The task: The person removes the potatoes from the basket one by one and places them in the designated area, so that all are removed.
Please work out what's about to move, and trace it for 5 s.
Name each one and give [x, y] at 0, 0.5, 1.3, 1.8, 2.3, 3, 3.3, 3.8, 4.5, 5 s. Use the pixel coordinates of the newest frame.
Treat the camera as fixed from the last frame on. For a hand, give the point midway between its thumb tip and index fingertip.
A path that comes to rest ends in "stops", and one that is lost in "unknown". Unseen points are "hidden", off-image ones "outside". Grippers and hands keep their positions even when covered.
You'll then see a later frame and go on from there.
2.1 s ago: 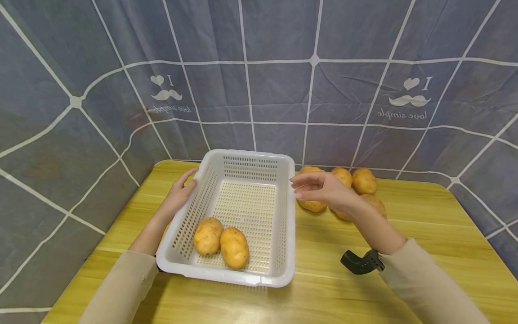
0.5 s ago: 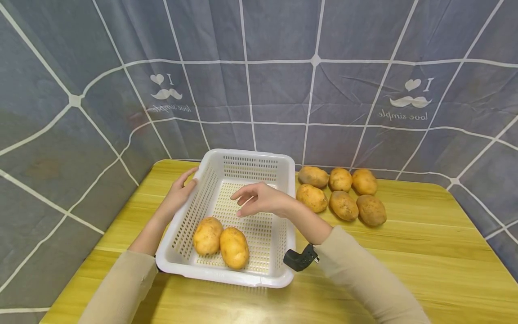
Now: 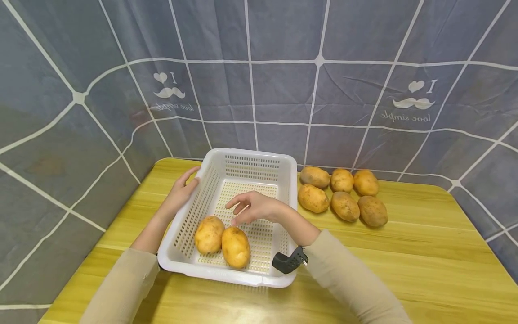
long yellow potato: [236, 247] [236, 247] [235, 248] [235, 250] [236, 251] [234, 248] [232, 247] [230, 243] [228, 237] [225, 234]
right hand: [226, 217] [224, 224] [225, 236] [225, 242] [225, 246] [223, 242] [221, 239] [220, 235] [220, 229] [219, 225]

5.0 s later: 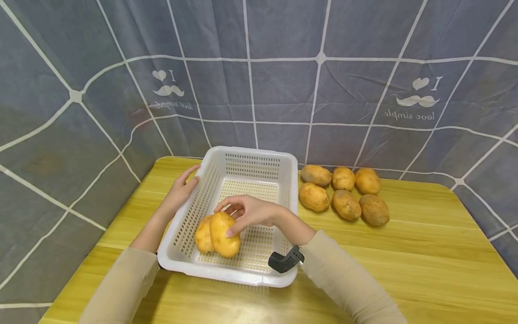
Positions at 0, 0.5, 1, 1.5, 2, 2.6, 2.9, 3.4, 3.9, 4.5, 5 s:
long yellow potato: [225, 234] [225, 231] [232, 228] [244, 227] [256, 224] [274, 222] [285, 220] [299, 219] [310, 218] [319, 225] [323, 228]
right hand: [219, 225] [220, 221] [227, 217] [239, 216] [251, 213] [271, 211] [282, 208] [297, 208] [309, 208] [318, 214] [322, 217]

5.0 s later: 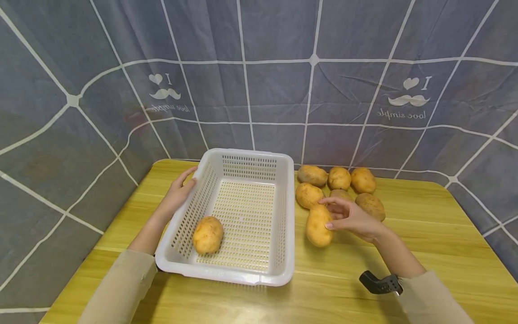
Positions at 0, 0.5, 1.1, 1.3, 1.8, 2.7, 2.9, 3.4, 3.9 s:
right hand: [318, 216] [322, 219] [324, 221] [323, 220] [320, 216] [320, 217] [320, 217] [321, 216] [325, 207]

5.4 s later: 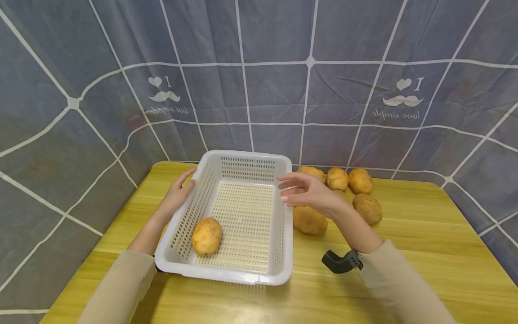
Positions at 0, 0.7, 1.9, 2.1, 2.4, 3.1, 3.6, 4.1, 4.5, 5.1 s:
right hand: [278, 189] [253, 190] [207, 215] [205, 217] [204, 219] [200, 229] [198, 231] stops

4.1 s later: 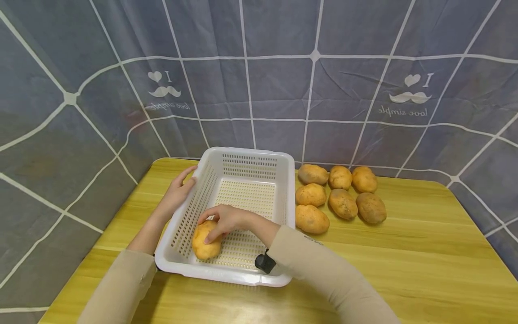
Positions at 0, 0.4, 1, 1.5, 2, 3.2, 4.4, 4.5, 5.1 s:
rounder yellow potato: [207, 240] [208, 239] [207, 237] [207, 234] [209, 232] [228, 227] [256, 226] [258, 225] [274, 224]
right hand: [198, 235] [199, 236] [199, 232] [199, 228] [203, 226] [224, 219] [252, 215] [254, 215] [271, 214]

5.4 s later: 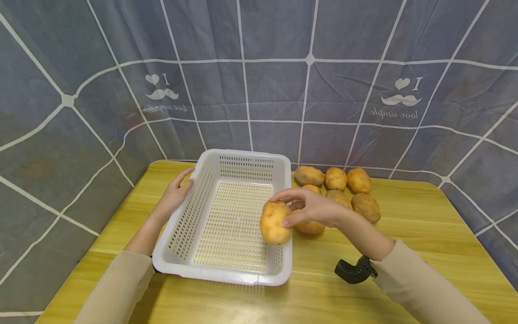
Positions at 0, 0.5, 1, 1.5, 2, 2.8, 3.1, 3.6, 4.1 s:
rounder yellow potato: [276, 222] [284, 221] [293, 220] [302, 221] [312, 223] [329, 231] [334, 233] [339, 235] [341, 236]
right hand: [274, 214] [283, 212] [292, 211] [301, 212] [312, 214] [330, 222] [335, 225] [340, 228] [342, 228]

